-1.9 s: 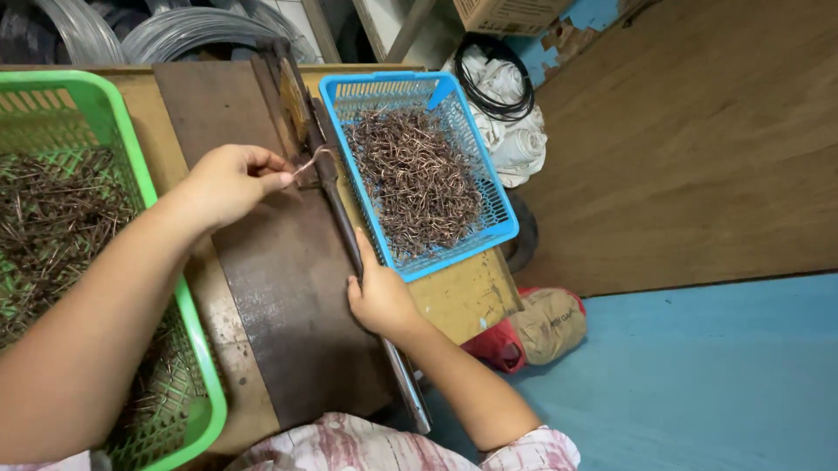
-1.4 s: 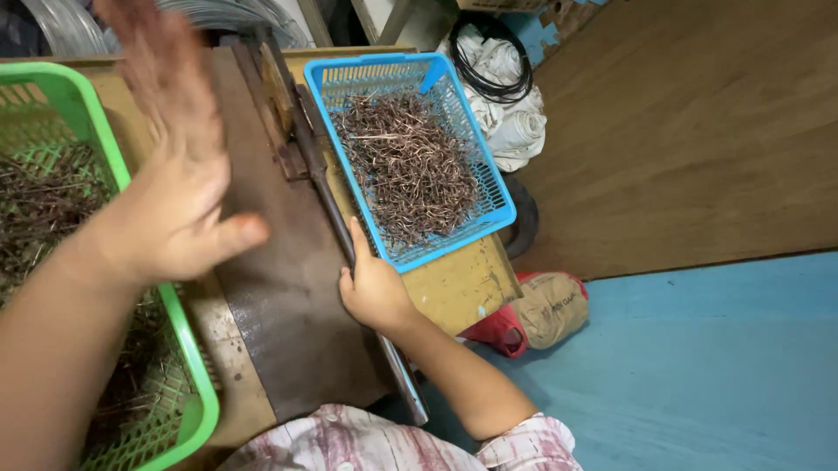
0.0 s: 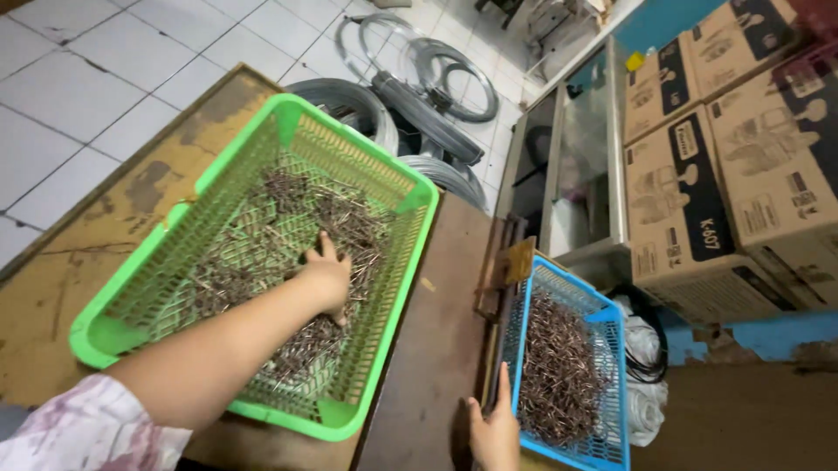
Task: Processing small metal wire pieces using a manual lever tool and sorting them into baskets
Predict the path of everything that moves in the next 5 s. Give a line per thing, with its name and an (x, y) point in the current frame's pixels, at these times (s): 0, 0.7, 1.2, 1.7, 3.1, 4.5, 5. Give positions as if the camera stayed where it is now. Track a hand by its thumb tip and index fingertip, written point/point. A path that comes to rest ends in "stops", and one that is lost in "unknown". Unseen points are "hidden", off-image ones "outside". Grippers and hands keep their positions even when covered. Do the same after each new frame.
steel lever handle: (488, 390) (486, 398) (486, 399) (485, 399) (480, 395) (479, 419) (494, 419)
bent copper wire piece: hidden hidden hidden (358, 272) (352, 232) (412, 265) (464, 277)
left hand: (350, 324)/(347, 253) (338, 285)/(347, 275) (342, 286)/(343, 273) (352, 283)/(344, 280) (355, 237)/(368, 236) (392, 272)/(399, 266) (444, 273)/(444, 276)
right hand: (472, 401)/(505, 362) (475, 399)/(506, 357) (477, 403)/(507, 360) (475, 402)/(504, 360) (469, 398)/(500, 357) (467, 409)/(497, 371) (477, 418)/(506, 374)

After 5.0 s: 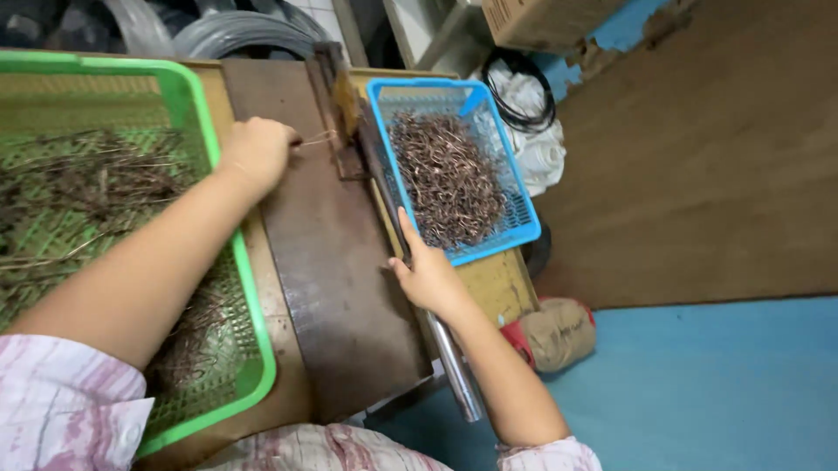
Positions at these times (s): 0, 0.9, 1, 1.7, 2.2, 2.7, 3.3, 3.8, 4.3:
bent copper wire piece: (317, 139) (355, 138) (355, 138) (355, 135) (352, 134) (352, 134) hidden hidden hidden
left hand: (292, 147)/(295, 150) (330, 141)/(337, 134) (331, 141)/(336, 134) (331, 140)/(321, 123) (447, 233)/(447, 203) (450, 226)/(440, 202) (454, 231)/(440, 207) stops
right hand: (392, 265)/(398, 211) (397, 266)/(403, 214) (394, 269)/(400, 217) (391, 270)/(401, 225) (389, 266)/(405, 270) (387, 271)/(404, 262) (394, 264)/(406, 272) (395, 263)/(407, 266) (395, 263)/(406, 264)

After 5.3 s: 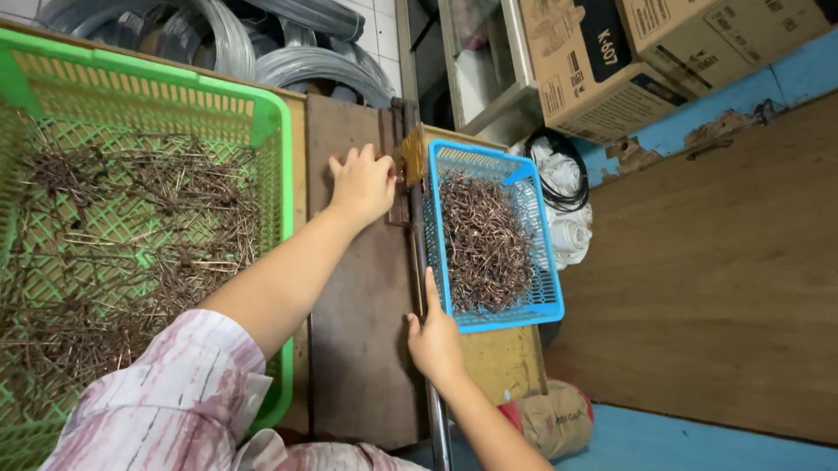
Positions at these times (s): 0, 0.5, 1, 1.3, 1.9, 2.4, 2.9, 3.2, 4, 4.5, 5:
steel lever handle: (423, 290) (423, 291) (459, 295) (476, 295) (450, 312) (429, 309) (424, 309) (425, 309) (428, 310) (431, 288) (431, 290)
bent copper wire piece: (399, 178) (398, 178) (400, 182) (406, 194) (404, 195) (426, 208) hidden hidden hidden hidden hidden
left hand: (391, 180)/(386, 175) (388, 181)/(384, 179) (387, 188)/(387, 183) (385, 197)/(384, 194) (373, 197)/(370, 196) (389, 202)/(392, 195) (361, 221)/(348, 219) (402, 228)/(390, 209) (348, 265)/(352, 240) (252, 227)/(190, 170) (243, 254)/(204, 186)
right hand: (410, 320)/(428, 269) (407, 321)/(427, 268) (443, 317)/(453, 259) (458, 300)/(464, 237) (430, 328)/(450, 268) (415, 326)/(435, 277) (411, 321)/(434, 274) (410, 320)/(433, 273) (411, 320)/(433, 271) (418, 305)/(440, 257) (422, 301)/(441, 255)

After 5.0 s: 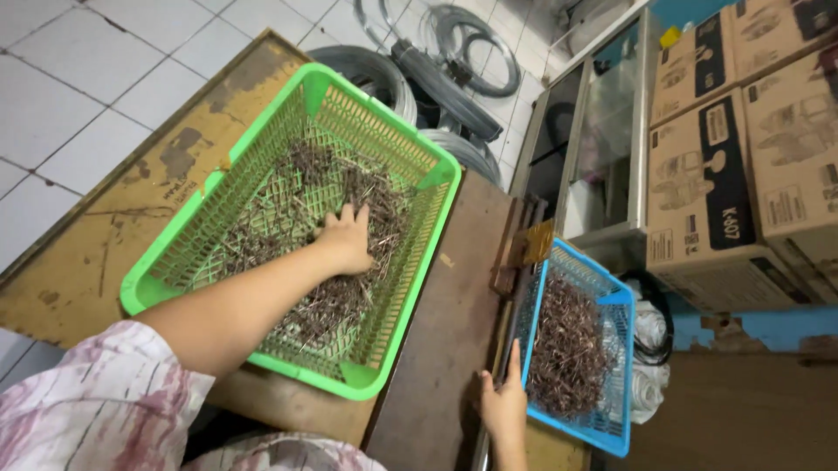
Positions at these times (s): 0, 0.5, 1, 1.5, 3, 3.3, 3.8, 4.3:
bent copper wire piece: hidden hidden hidden (376, 245) (365, 217) (367, 223) (373, 224) (357, 223)
left hand: (370, 263)/(367, 203) (362, 280)/(370, 243) (345, 264)/(368, 251) (365, 252)/(376, 240) (378, 200)/(380, 201) (377, 198)/(387, 204) (376, 227)/(387, 217) (357, 211)/(361, 206)

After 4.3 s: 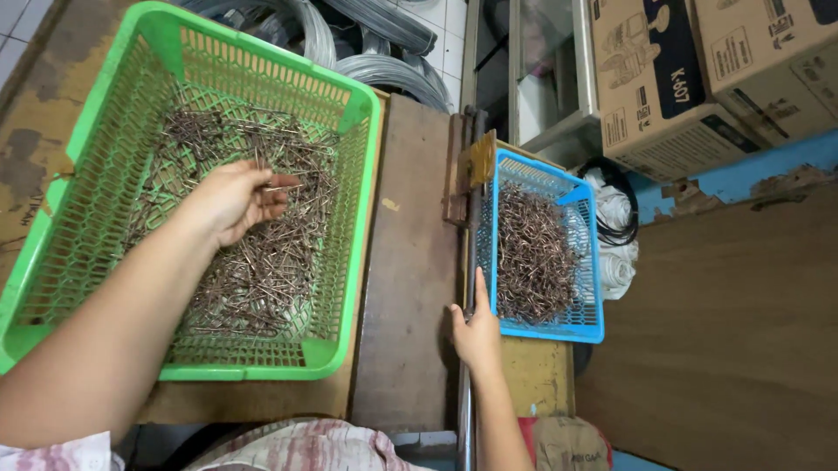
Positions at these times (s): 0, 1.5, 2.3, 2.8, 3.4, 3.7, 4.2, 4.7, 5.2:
steel lever handle: (469, 304) (495, 313) (494, 313) (496, 317) (478, 315) (475, 315) (474, 314) (470, 315) (465, 316)
bent copper wire piece: (279, 187) (436, 184) (452, 185) (456, 184) (466, 187) stops
left hand: (273, 173)/(279, 166) (408, 185)/(415, 178) (429, 187)/(436, 183) (433, 185)/(439, 180) (442, 190)/(447, 178) (444, 189)/(450, 177) (445, 190)/(450, 178) (446, 190)/(451, 159) (526, 305)/(529, 272)
right hand: (453, 310)/(479, 269) (478, 318)/(507, 263) (478, 315)/(505, 263) (478, 319)/(504, 267) (466, 321)/(488, 275) (463, 323)/(485, 276) (461, 323)/(484, 276) (458, 321)/(485, 282) (451, 314)/(464, 318)

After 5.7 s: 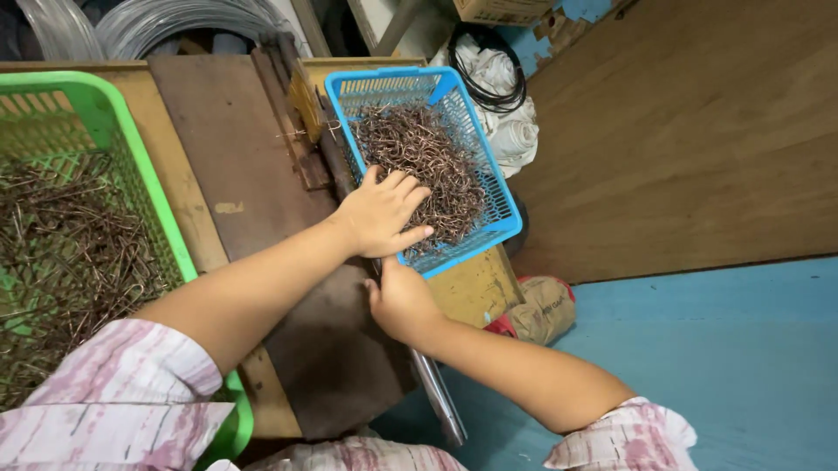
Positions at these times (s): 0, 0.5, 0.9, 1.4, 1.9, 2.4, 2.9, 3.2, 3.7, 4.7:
steel lever handle: (380, 268) (379, 267) (375, 264) (376, 261) (377, 259) (374, 263) (376, 260) (376, 257) (399, 255) (385, 260)
bent copper wire piece: (308, 131) hidden hidden hidden hidden (298, 129) (296, 134) (295, 134) (293, 138) (348, 147)
left hand: (430, 233)/(424, 194) (430, 237)/(428, 199) (425, 240)/(424, 203) (426, 239)/(423, 201) (416, 206)/(412, 177) (286, 130)/(276, 125) (281, 141)/(280, 133) (279, 141)/(277, 134) (276, 144)/(276, 138) (322, 172)/(322, 160)
right hand: (365, 277)/(382, 272) (369, 275)/(383, 280) (370, 276)/(381, 282) (370, 273)/(380, 278) (366, 276)/(381, 250) (368, 279)/(368, 224) (370, 279)/(367, 225) (370, 280)/(366, 226) (390, 278)/(387, 211) (378, 280)/(379, 228)

